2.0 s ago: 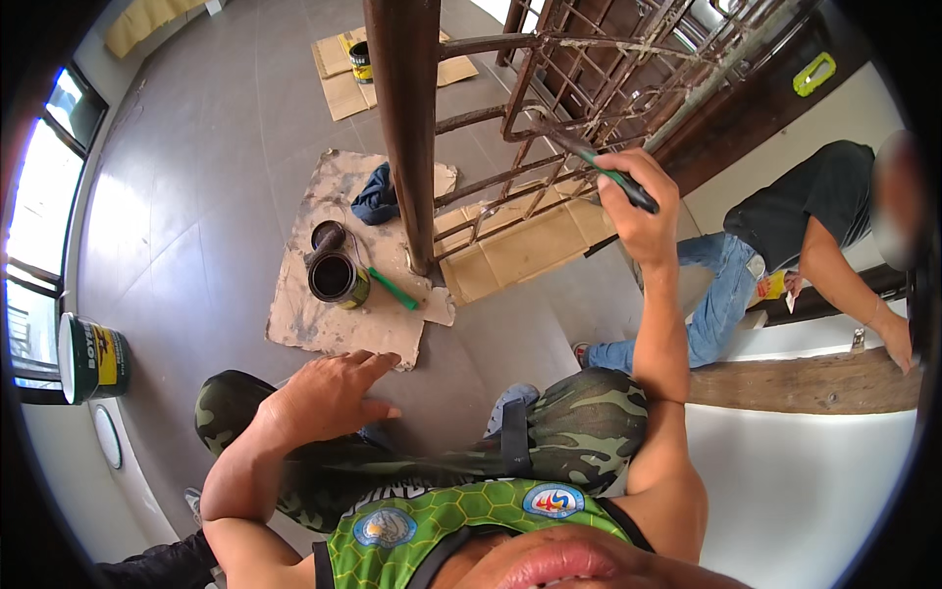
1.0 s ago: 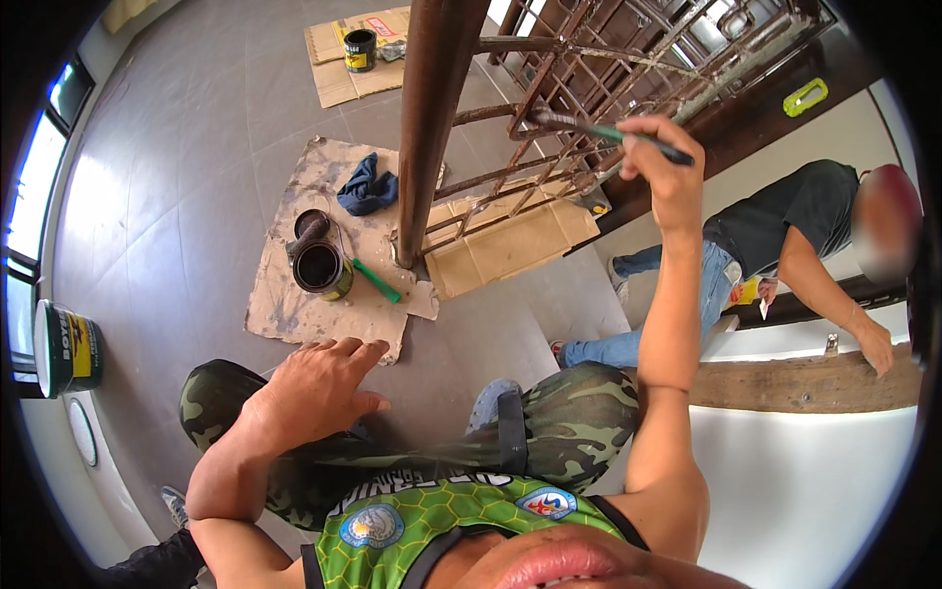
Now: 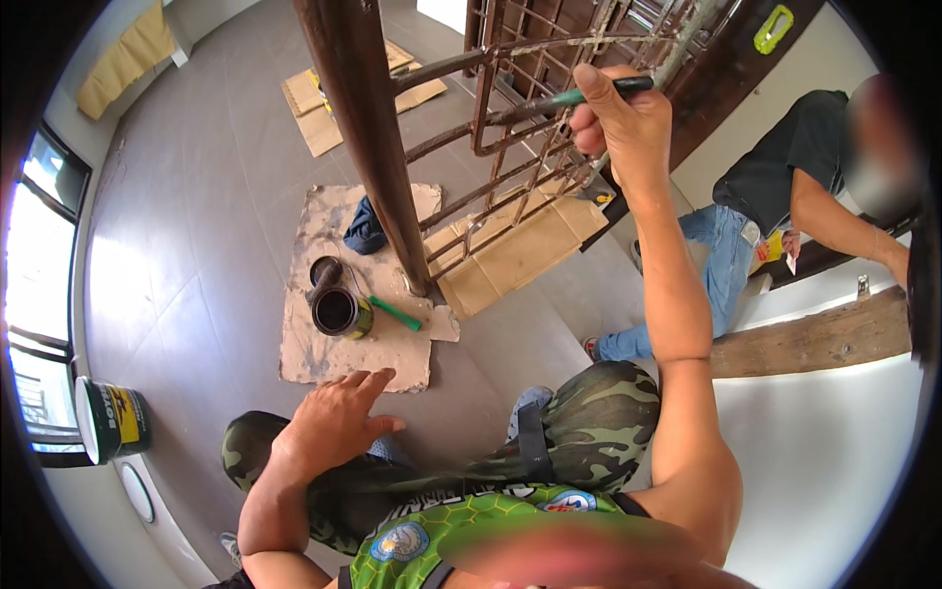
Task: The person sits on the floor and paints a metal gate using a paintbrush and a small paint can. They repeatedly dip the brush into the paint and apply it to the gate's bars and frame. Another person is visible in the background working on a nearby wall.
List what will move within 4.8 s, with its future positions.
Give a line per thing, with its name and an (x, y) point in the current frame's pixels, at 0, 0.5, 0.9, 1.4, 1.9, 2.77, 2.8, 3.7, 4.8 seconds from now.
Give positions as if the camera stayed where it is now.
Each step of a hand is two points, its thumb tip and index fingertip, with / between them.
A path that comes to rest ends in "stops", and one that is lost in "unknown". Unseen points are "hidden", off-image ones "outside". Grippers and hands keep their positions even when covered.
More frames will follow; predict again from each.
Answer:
paintbrush with green and black handle: (570, 99) (572, 109) (574, 116) (575, 116) (568, 124) (588, 151) (585, 147) (589, 109) (655, 33)
right hand: (578, 68)/(579, 88) (606, 74)/(588, 102) (603, 93)/(587, 114) (592, 101)/(589, 119) (563, 103)/(570, 127) (579, 130)/(578, 146) (582, 127)/(580, 145) (642, 113)/(621, 119) (720, 65)/(697, 51)

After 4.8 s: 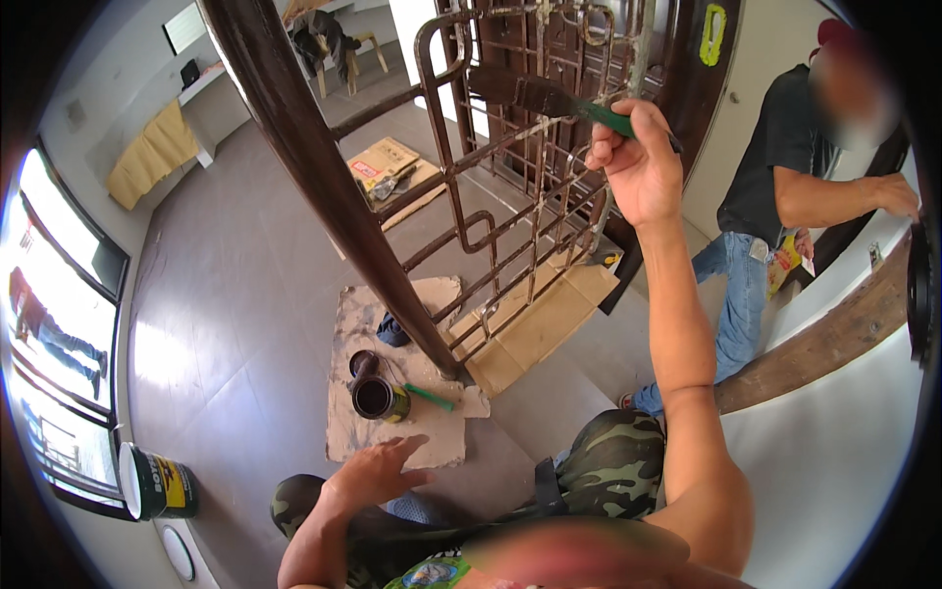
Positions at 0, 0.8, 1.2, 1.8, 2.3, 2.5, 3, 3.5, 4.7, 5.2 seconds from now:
paintbrush with green and black handle: (577, 107) (552, 92) (571, 81) (575, 86) (549, 189) (574, 180) (591, 127) (563, 159) (526, 93) (515, 96)
left hand: (432, 478)/(422, 437) (434, 483)/(421, 437) (431, 482)/(420, 439) (432, 483)/(421, 440) (431, 490)/(419, 446) (432, 492)/(419, 448) (428, 493)/(417, 447) (424, 491)/(413, 444) (419, 493)/(414, 440) (432, 489)/(429, 436)
right hand: (641, 113)/(619, 108) (559, 120)/(567, 101) (568, 113)/(580, 95) (571, 104)/(578, 88) (543, 215)/(558, 196) (556, 206)/(570, 189) (614, 114)/(604, 118) (599, 146)/(587, 146) (521, 62)/(541, 78) (494, 68)/(522, 85)

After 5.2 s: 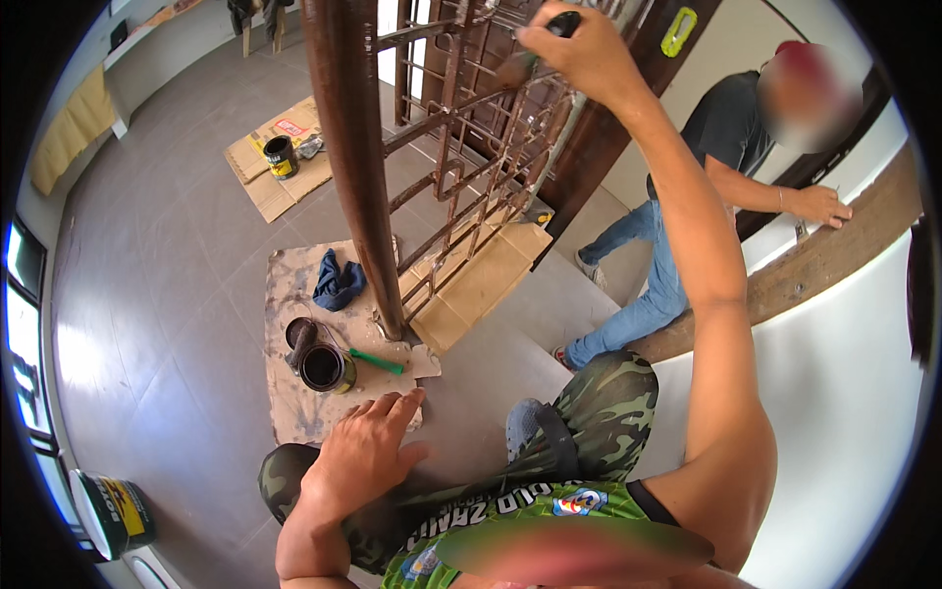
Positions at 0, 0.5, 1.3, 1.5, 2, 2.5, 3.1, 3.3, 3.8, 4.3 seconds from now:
paintbrush with green and black handle: (533, 53) (587, 89) (472, 270) (463, 241) (444, 251) (467, 253) (466, 261) (458, 257) (459, 259) (469, 241)
left hand: (432, 452)/(415, 395) (437, 449)/(418, 392) (331, 412)/(284, 385) (357, 402)/(300, 374) (360, 383)/(297, 368) (360, 383)/(310, 364) stops
right hand: (520, 24)/(540, 45) (594, 82)/(591, 82) (475, 296)/(476, 282) (454, 275)/(457, 261) (426, 267)/(438, 254) (463, 269)/(471, 257) (458, 276)/(461, 264) (451, 275)/(456, 262) (458, 272)/(459, 259) (471, 253)/(471, 239)

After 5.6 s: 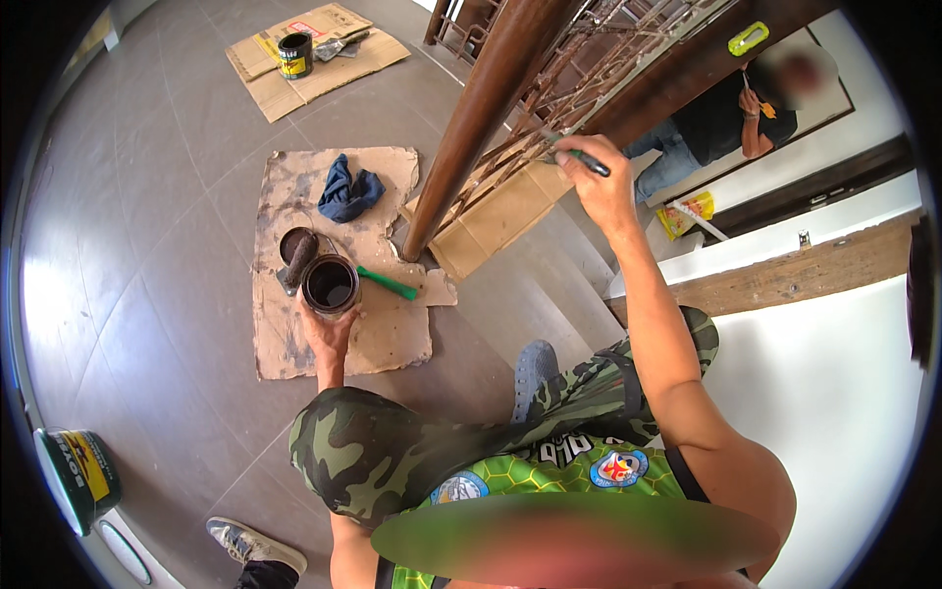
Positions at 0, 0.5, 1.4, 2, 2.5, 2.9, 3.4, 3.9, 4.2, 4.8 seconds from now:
paintbrush with green and black handle: (567, 147) (564, 149) (520, 299) (351, 365) (415, 286) (437, 341) (339, 258) (270, 147) (283, 128) hidden
left hand: (358, 307)/(308, 281) (359, 307)/(307, 282) (328, 351)/(295, 319) (344, 484)/(317, 469) outside outside unknown
right hand: (566, 156)/(566, 144) (568, 162)/(571, 152) (569, 314)/(543, 288) (429, 418)/(386, 372) (448, 437)/(485, 431) (462, 404)/(486, 405) (324, 339)/(320, 347) (225, 193)/(251, 191) (215, 165)/(256, 169) unknown

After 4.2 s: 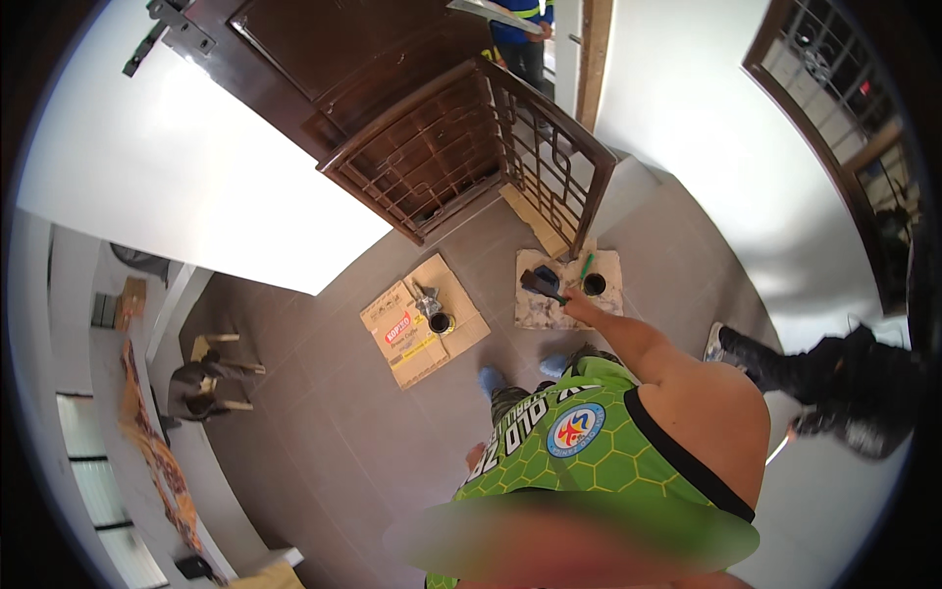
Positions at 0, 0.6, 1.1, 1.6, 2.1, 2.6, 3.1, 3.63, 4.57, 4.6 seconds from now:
paintbrush with green and black handle: (553, 294) (540, 340) (511, 413) (414, 421) (382, 422) (389, 431) (406, 428) (405, 435) (446, 402) (451, 402)
left hand: (479, 438)/(484, 439) (425, 420)/(422, 422) (399, 438)/(396, 441) (373, 411)/(380, 412) (385, 424)/(387, 421) (359, 409)/(361, 410) (372, 407)/(376, 407) (384, 390)/(389, 389) (379, 401)/(384, 397) (382, 401)/(388, 397)
right hand: (563, 309)/(561, 301) (536, 363)/(541, 357) (497, 431)/(505, 427) (405, 435)/(402, 430) (378, 442)/(385, 433) (382, 451)/(391, 441) (398, 444)/(403, 435) (388, 445)/(402, 445) (432, 426)/(440, 427) (436, 425)/(445, 426)

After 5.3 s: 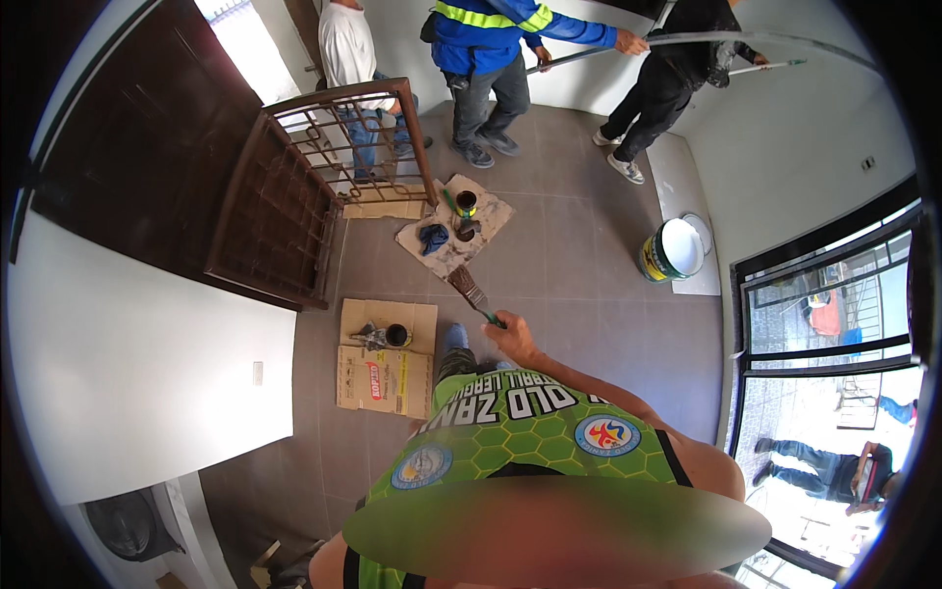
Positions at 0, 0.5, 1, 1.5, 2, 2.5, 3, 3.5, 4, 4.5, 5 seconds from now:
paintbrush with green and black handle: (478, 300) (478, 246) (496, 248) (474, 235) (476, 215) (498, 195) (510, 184) (529, 165) (490, 115) (408, 118) (352, 179)
left hand: (425, 417)/(424, 408) (410, 358)/(412, 347) (406, 354)/(412, 347) (412, 342)/(411, 346) (402, 341)/(404, 347) (429, 250)/(429, 246) (416, 303)/(421, 309) (416, 288)/(421, 286) (471, 283)/(472, 285) (513, 260)/(514, 261) (491, 268)/(492, 265)
right hand: (484, 327)/(494, 332) (481, 272)/(492, 281) (490, 271)/(502, 284) (471, 260)/(485, 273) (472, 238)/(482, 245) (494, 215)/(504, 210) (505, 208)/(517, 215) (523, 187)/(541, 197) (495, 137)/(516, 137) (423, 130)/(440, 121) (371, 177)/(376, 169)

